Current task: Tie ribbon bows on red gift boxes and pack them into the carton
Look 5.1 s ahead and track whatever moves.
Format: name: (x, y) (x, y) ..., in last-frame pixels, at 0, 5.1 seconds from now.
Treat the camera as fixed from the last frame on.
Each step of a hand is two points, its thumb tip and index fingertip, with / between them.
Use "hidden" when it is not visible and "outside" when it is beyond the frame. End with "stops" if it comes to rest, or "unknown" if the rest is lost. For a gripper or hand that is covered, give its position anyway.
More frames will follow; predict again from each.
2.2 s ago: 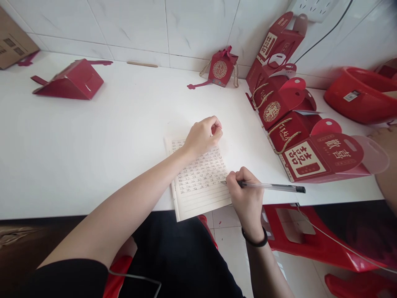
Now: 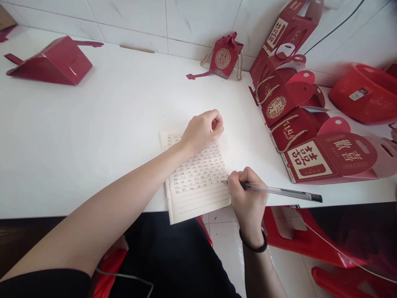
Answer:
clear pen with black cap: (276, 190) (166, 190)
right hand: (234, 174)/(245, 191) (118, 166)/(140, 175)

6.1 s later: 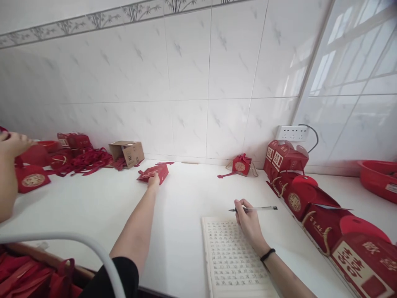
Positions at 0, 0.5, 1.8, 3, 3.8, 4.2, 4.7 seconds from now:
clear pen with black cap: (254, 209) (265, 213) (258, 206) (267, 214) (274, 234) stops
red triangular gift box with ribbon loop: (203, 173) (213, 171) (234, 200) (239, 211) (244, 228) stops
right hand: (237, 200)/(242, 213) (251, 194)/(244, 194) (247, 186)/(250, 185) (247, 192)/(256, 196) (253, 204)/(264, 212) (253, 206)/(263, 212) (254, 205)/(269, 216)

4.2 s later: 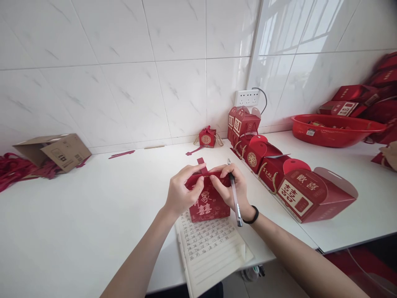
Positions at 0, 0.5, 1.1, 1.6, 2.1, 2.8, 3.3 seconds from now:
left hand: (202, 178)/(208, 166) (203, 178)/(206, 165) (204, 175)/(196, 171) (204, 175)/(198, 171) (204, 175)/(200, 171) (205, 176)/(208, 174) (205, 176)/(209, 173)

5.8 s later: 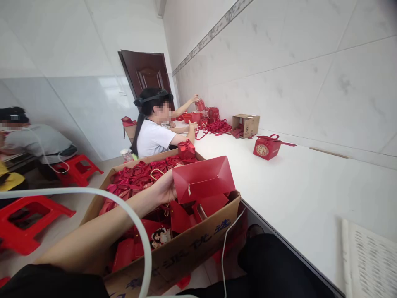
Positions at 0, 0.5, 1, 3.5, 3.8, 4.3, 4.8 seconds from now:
clear pen with black cap: hidden hidden (326, 282) outside outside hidden hidden
red triangular gift box with ribbon loop: (203, 179) (203, 184) (255, 208) hidden hidden hidden hidden
left hand: (188, 167)/(192, 172) (185, 173)/(192, 174) (223, 190)/(232, 192) (308, 203)/(302, 199) outside outside outside

